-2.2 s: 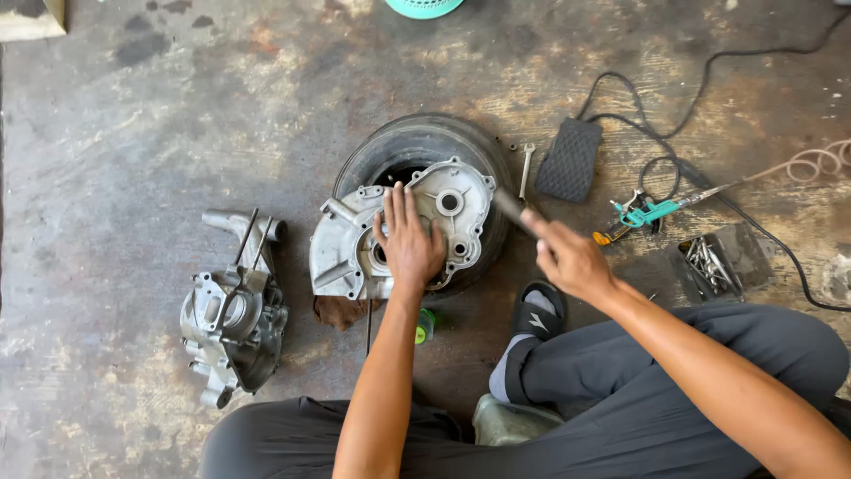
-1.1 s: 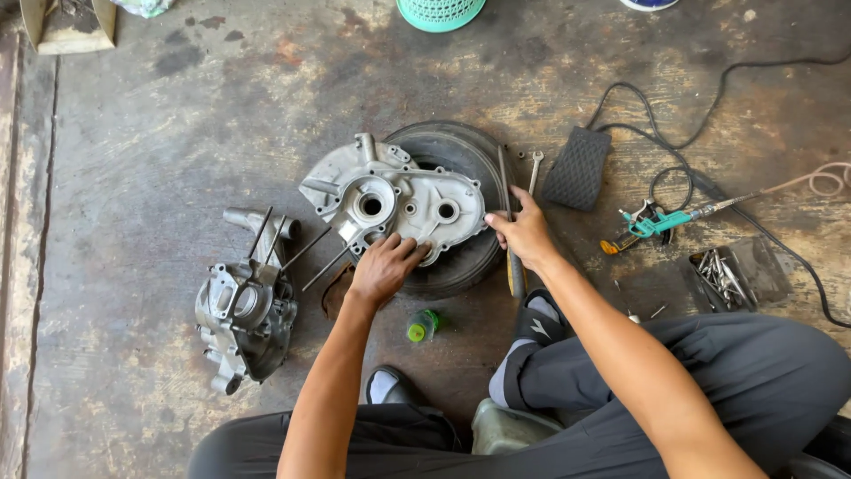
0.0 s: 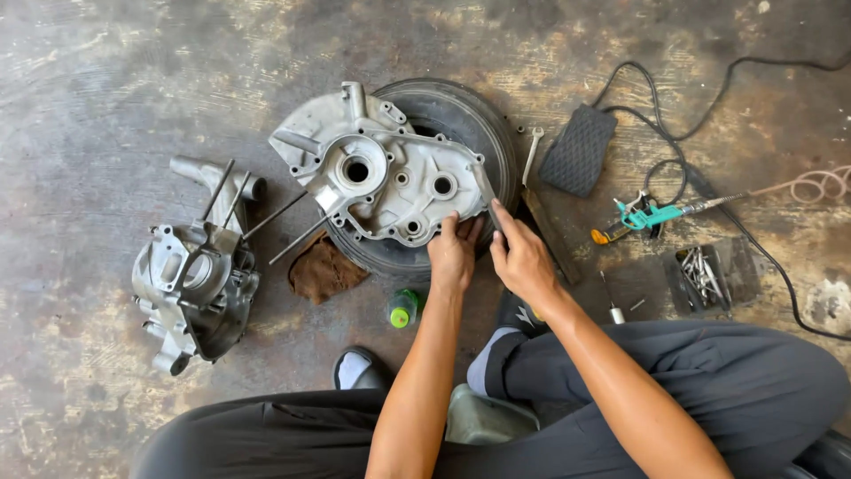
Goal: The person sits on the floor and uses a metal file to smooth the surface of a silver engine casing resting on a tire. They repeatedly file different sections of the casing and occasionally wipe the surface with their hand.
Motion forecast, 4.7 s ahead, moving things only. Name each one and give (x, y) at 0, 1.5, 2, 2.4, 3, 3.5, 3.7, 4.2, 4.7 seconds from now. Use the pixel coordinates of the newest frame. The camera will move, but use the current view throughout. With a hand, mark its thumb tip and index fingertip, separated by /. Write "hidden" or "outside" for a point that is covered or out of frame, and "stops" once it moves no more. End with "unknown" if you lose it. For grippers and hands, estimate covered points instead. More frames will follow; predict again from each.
left hand: (452, 207)/(462, 217) (456, 218)/(463, 226) (458, 221)/(469, 229) (458, 221)/(469, 228) (461, 221)/(472, 228) stops
right hand: (495, 234)/(489, 199) (499, 233)/(488, 213) (502, 243)/(492, 225) (501, 230)/(491, 211) (500, 225)/(491, 207) (502, 233)/(495, 216) (507, 244)/(499, 228) (511, 233)/(501, 215) (507, 231)/(498, 214)

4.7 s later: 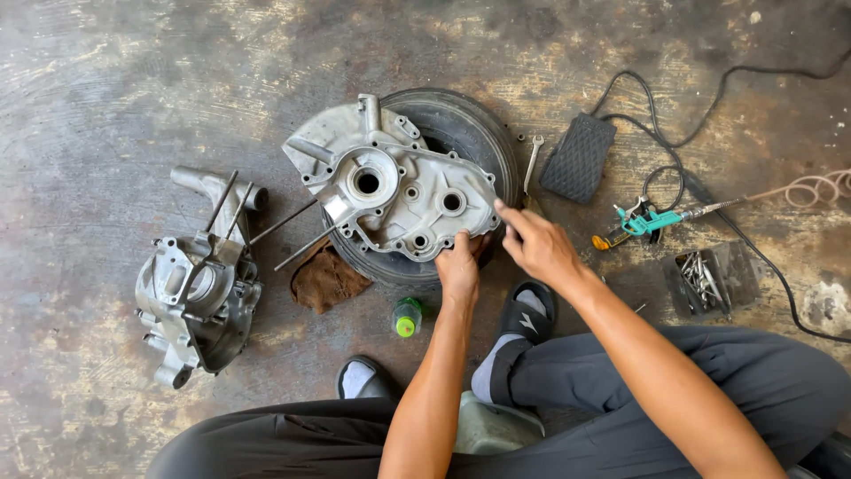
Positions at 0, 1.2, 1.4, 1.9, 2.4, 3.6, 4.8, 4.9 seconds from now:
metal file with yellow and black handle: (517, 233) (513, 242) (512, 250) (511, 239) (511, 241) (512, 231) (509, 226) (514, 241)
right hand: (507, 232)/(499, 216) (502, 230)/(500, 203) (508, 239)/(501, 217) (501, 203)/(498, 189) (501, 208)/(489, 179) (503, 195)/(488, 167) (493, 189)/(473, 163) (500, 208)/(482, 182)

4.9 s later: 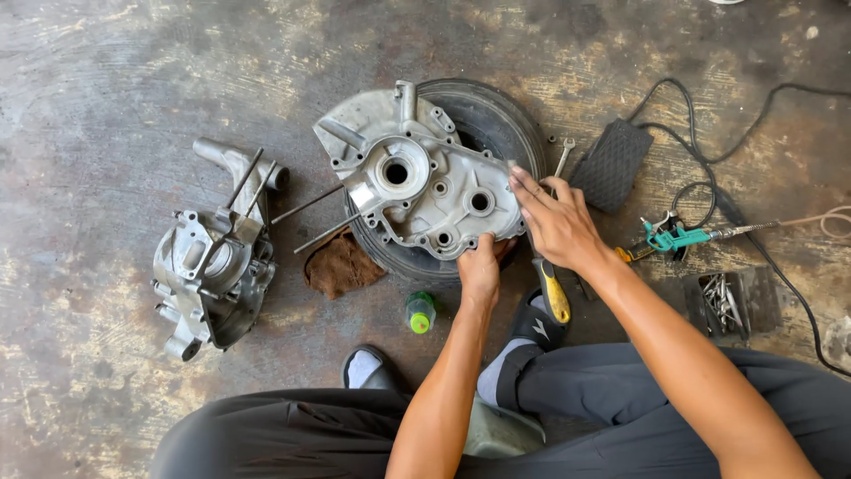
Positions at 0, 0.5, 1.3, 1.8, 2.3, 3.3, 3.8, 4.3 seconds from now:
metal file with yellow and black handle: (539, 246) (534, 237) (533, 229) (536, 238) (532, 229) (536, 226) (529, 207) (523, 202)
left hand: (490, 227)/(500, 233) (490, 226)/(500, 231) (490, 229)/(501, 235) (483, 230)/(494, 238) (483, 228)/(492, 237) (478, 236)/(478, 244) stops
right hand: (527, 211)/(511, 183) (522, 198)/(508, 169) (520, 191)/(505, 162) (521, 203)/(504, 176) (515, 194)/(496, 168) (517, 194)/(496, 171) (502, 178)/(478, 160) (494, 177)/(470, 160)

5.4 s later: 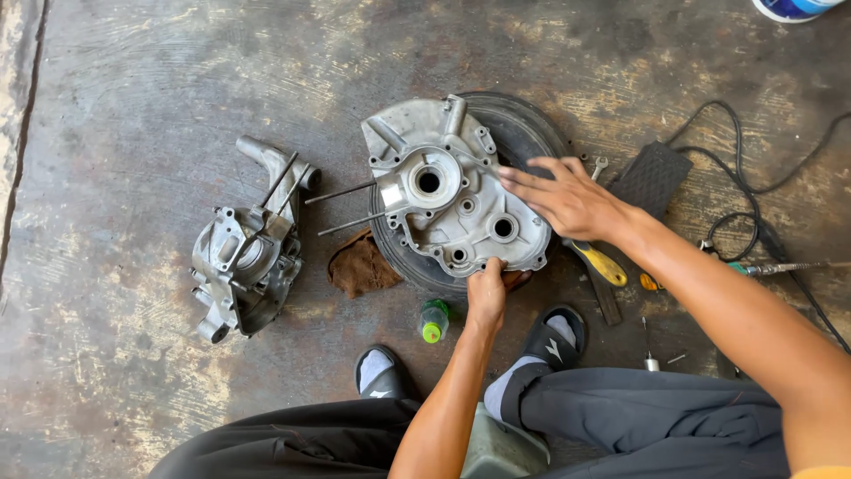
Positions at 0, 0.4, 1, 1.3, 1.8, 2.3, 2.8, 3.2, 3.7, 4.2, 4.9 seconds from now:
metal file with yellow and black handle: (555, 228) (556, 227) (555, 227) (555, 226) (549, 220) (558, 237) (561, 249) (556, 245) (560, 273) (554, 267) (556, 277)
left hand: (501, 259)/(507, 265) (504, 258)/(508, 265) (502, 257)/(507, 265) (504, 258)/(509, 265) (501, 255)/(504, 261) (502, 254)/(506, 260) (502, 251)/(507, 259) (505, 252)/(510, 259) (505, 252)/(511, 259) (509, 251)/(514, 258) (514, 249)/(522, 254)
right hand: (531, 202)/(504, 185) (533, 204)/(508, 187) (533, 206)/(505, 186) (532, 204)/(504, 183) (526, 196)/(500, 177) (541, 213)/(513, 192) (540, 221)/(519, 196) (541, 214)/(521, 185) (550, 239)/(537, 204) (549, 229)/(534, 195) (553, 243)/(545, 207)

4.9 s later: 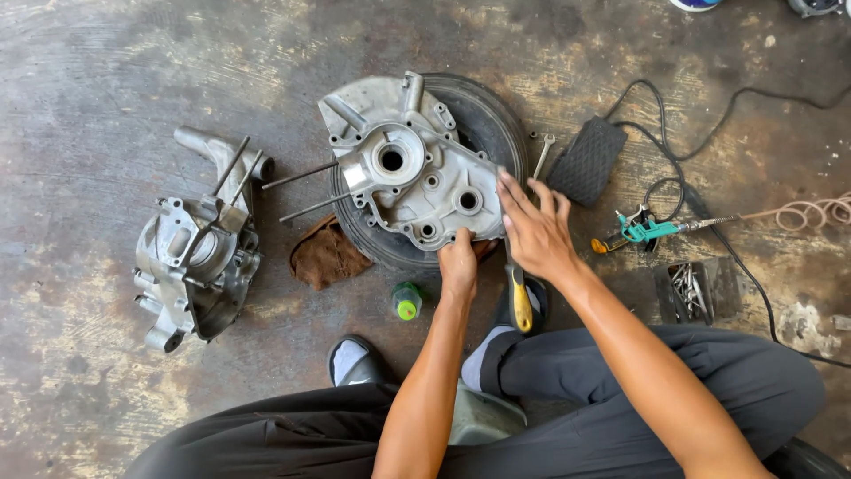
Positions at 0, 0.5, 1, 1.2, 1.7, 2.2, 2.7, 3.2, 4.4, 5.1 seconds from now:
silver engine casing half with two studs: (412, 170) (415, 173) (417, 172) (418, 174) (418, 169) (412, 166) (419, 170) (419, 187) (423, 196) (420, 195)
metal file with yellow and black handle: (513, 250) (514, 257) (513, 261) (514, 267) (544, 237) (532, 266) (516, 268) (545, 240) (518, 264) (519, 260)
left hand: (470, 230)/(476, 235) (472, 232)/(479, 238) (473, 231)/(479, 236) (475, 232)/(479, 237) (475, 227)/(477, 234) (486, 235)/(470, 261) (406, 205)/(349, 167) (395, 225)/(360, 218) (485, 257)/(494, 206) (485, 254)/(498, 220)
right hand: (507, 218)/(497, 185) (511, 228)/(502, 194) (515, 229)/(511, 194) (514, 234)/(511, 197) (557, 203)/(597, 163) (544, 221)/(538, 219) (512, 227)/(508, 231) (535, 200)/(535, 210) (532, 223)/(557, 201) (532, 225)/(551, 196)

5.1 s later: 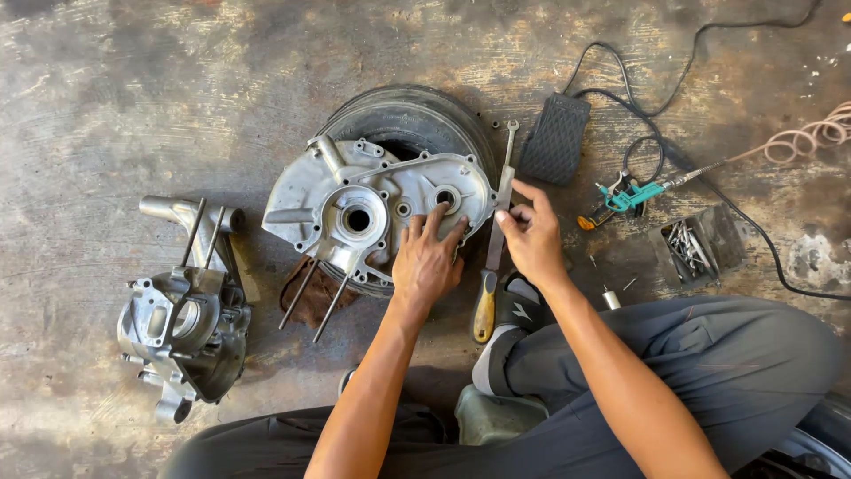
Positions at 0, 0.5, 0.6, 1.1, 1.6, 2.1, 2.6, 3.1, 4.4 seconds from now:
metal file with yellow and black handle: (496, 255) (496, 249) (498, 255) (499, 250) (535, 232) (525, 239) (519, 228) (517, 225) (511, 238)
left hand: (459, 257)/(464, 221) (457, 256)/(463, 221) (458, 256)/(463, 219) (457, 256)/(462, 220) (454, 253)/(471, 210) (490, 223)/(492, 187) (496, 180)/(436, 145) (465, 164)/(441, 164) (444, 274)/(447, 239)
right hand: (501, 217)/(514, 184) (502, 212)/(512, 179) (501, 218)/(511, 187) (502, 212)/(510, 181) (549, 193)/(571, 160) (533, 200)/(551, 168) (525, 190)/(511, 195) (521, 190)/(510, 195) (512, 199)/(501, 204)

